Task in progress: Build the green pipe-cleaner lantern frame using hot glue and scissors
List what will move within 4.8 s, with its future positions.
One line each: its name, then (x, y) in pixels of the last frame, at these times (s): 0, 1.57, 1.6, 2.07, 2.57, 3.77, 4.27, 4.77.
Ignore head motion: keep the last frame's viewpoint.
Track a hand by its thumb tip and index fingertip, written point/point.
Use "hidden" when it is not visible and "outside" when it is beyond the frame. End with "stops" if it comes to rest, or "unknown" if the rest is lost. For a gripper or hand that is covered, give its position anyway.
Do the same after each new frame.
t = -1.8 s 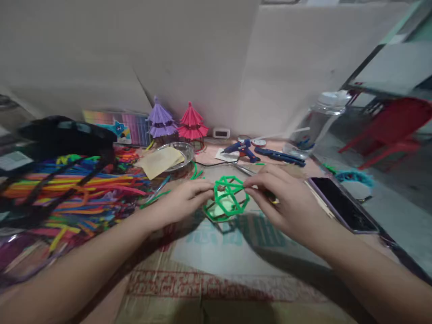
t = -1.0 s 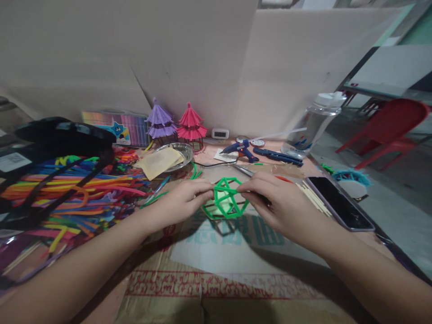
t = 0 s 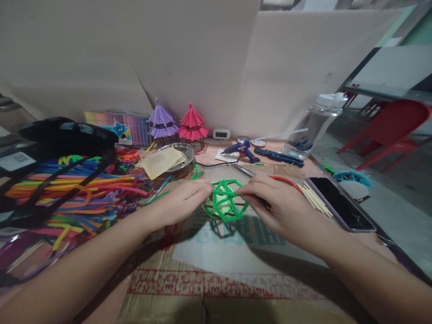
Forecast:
left hand: (213, 187)/(208, 204) (207, 186)/(209, 198) (207, 186)/(209, 198) (205, 188)/(209, 197) (205, 183)/(208, 198) (218, 196)/(222, 199) (222, 201)/(226, 201) (224, 204)/(229, 204)
right hand: (245, 197)/(237, 198) (256, 200)/(250, 203) (256, 201)/(250, 203) (255, 201)/(248, 206) (251, 205)/(249, 209) (246, 197)/(244, 198) (237, 204)/(236, 203) (236, 203)/(235, 206)

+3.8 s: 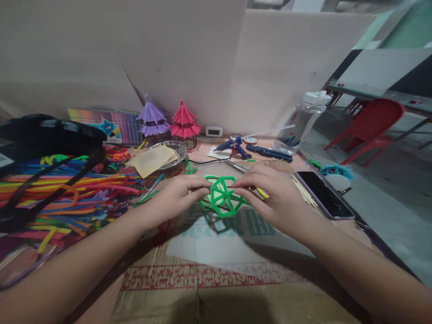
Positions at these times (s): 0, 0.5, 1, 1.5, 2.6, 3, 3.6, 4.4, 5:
green pipe-cleaner lantern frame: (222, 196) (220, 198) (220, 198) (214, 187) (217, 189) (219, 196) (225, 203) (227, 203) (232, 205)
left hand: (210, 191)/(214, 194) (214, 195)/(218, 195) (216, 198)/(220, 198) (205, 179)/(206, 180) (209, 203)/(204, 195) (212, 206)/(207, 200) (212, 211)/(211, 209) (213, 211)/(213, 209) (216, 216)/(219, 213)
right hand: (236, 190)/(234, 191) (228, 197)/(227, 196) (226, 197)/(226, 199) (267, 175)/(262, 173) (256, 189)/(250, 181) (261, 199)/(252, 192) (258, 201)/(251, 195) (257, 209)/(250, 210) (256, 201)/(252, 206)

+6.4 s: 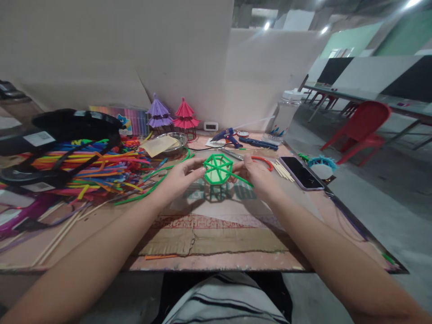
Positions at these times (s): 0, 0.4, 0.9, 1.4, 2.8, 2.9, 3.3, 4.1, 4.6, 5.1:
left hand: (209, 169)/(210, 160) (208, 169)/(210, 161) (208, 168)/(208, 161) (208, 169)/(210, 165) (215, 155)/(216, 159) (215, 154)/(216, 158) (214, 153)/(214, 157) (213, 152)/(214, 157) (216, 152)/(215, 156) (209, 148)/(207, 159)
right hand: (244, 153)/(232, 172) (258, 143)/(254, 155) (249, 153)/(252, 154) (231, 166)/(229, 171) (231, 156)/(235, 164) (231, 156)/(234, 163) (232, 154)/(231, 154) (233, 164)/(239, 170) (227, 156)/(223, 157) (246, 135)/(249, 146)

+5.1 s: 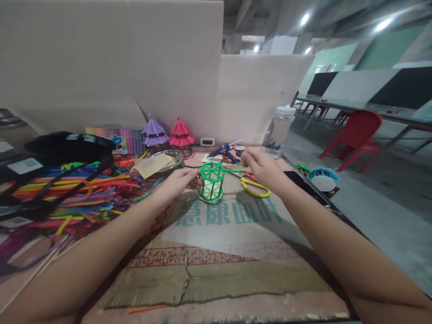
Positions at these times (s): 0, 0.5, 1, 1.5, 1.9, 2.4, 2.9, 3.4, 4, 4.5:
green pipe-cleaner lantern frame: (211, 183) (210, 182) (210, 182) (210, 182) (210, 182) (210, 182) (212, 183) (213, 184) (206, 164) (211, 170)
left hand: (203, 169)/(202, 179) (193, 165)/(192, 164) (189, 167)/(193, 165) (189, 169)/(193, 164) (196, 172)/(196, 176) (201, 182)/(200, 182) (203, 179)/(201, 182) (203, 180)/(201, 182) (197, 171)/(195, 173) (204, 177)/(204, 180)
right hand: (241, 154)/(245, 166) (246, 157)/(243, 155) (246, 154)/(240, 154) (241, 158)/(235, 157) (237, 161)/(230, 159) (230, 180)/(235, 187) (223, 172)/(222, 173) (226, 171)/(228, 170) (255, 140)/(257, 161) (225, 173)/(223, 176)

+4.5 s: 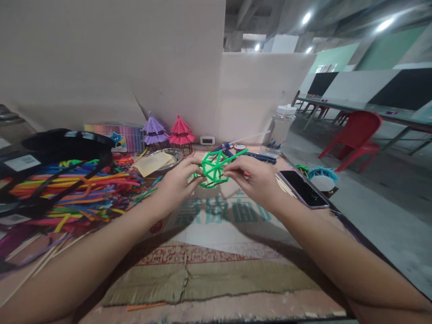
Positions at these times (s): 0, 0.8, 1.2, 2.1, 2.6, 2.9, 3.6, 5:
green pipe-cleaner lantern frame: (212, 169) (209, 163) (212, 167) (211, 169) (215, 184) stops
left hand: (204, 176)/(205, 179) (202, 170)/(197, 175) (202, 170)/(201, 175) (201, 172)/(201, 176) (204, 179)/(205, 182) (204, 178)/(206, 179) (205, 172)/(201, 178) (194, 161)/(191, 173)
right hand: (226, 171)/(224, 175) (228, 168)/(224, 167) (224, 171)/(226, 178) (251, 140)/(253, 154) (229, 171)/(230, 178) (225, 179)/(231, 186) stops

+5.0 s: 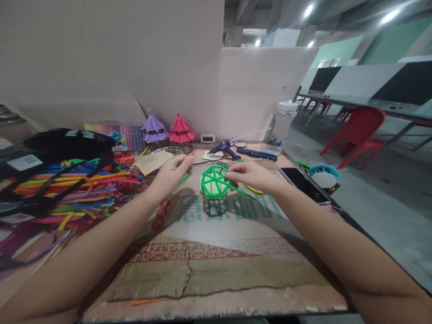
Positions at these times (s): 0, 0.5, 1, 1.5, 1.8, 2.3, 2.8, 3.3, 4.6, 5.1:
green pipe-cleaner lantern frame: (215, 182) (212, 182) (212, 181) (212, 181) (209, 179) (211, 180) (208, 173) (208, 175) (210, 178) (217, 189)
scissors with red and yellow handles: (251, 184) (251, 184) (251, 184) (251, 184) (251, 184) (250, 179) (254, 181) (228, 169) (240, 174) (251, 175)
left hand: (195, 158)/(192, 170) (207, 171)/(201, 178) (208, 172)/(202, 178) (207, 171)/(201, 177) (198, 165)/(199, 169) (212, 189)/(211, 173) (204, 175)/(204, 166) (206, 178)/(203, 167) (207, 181)/(206, 172) (215, 202)/(209, 185)
right hand: (223, 176)/(229, 184) (223, 174)/(226, 171) (223, 179)/(228, 183) (220, 176)/(225, 180) (248, 164)/(248, 166) (248, 183)/(244, 172) (251, 189)/(250, 176) (231, 181)/(230, 169) (235, 177)/(235, 173) (253, 178)/(248, 172)

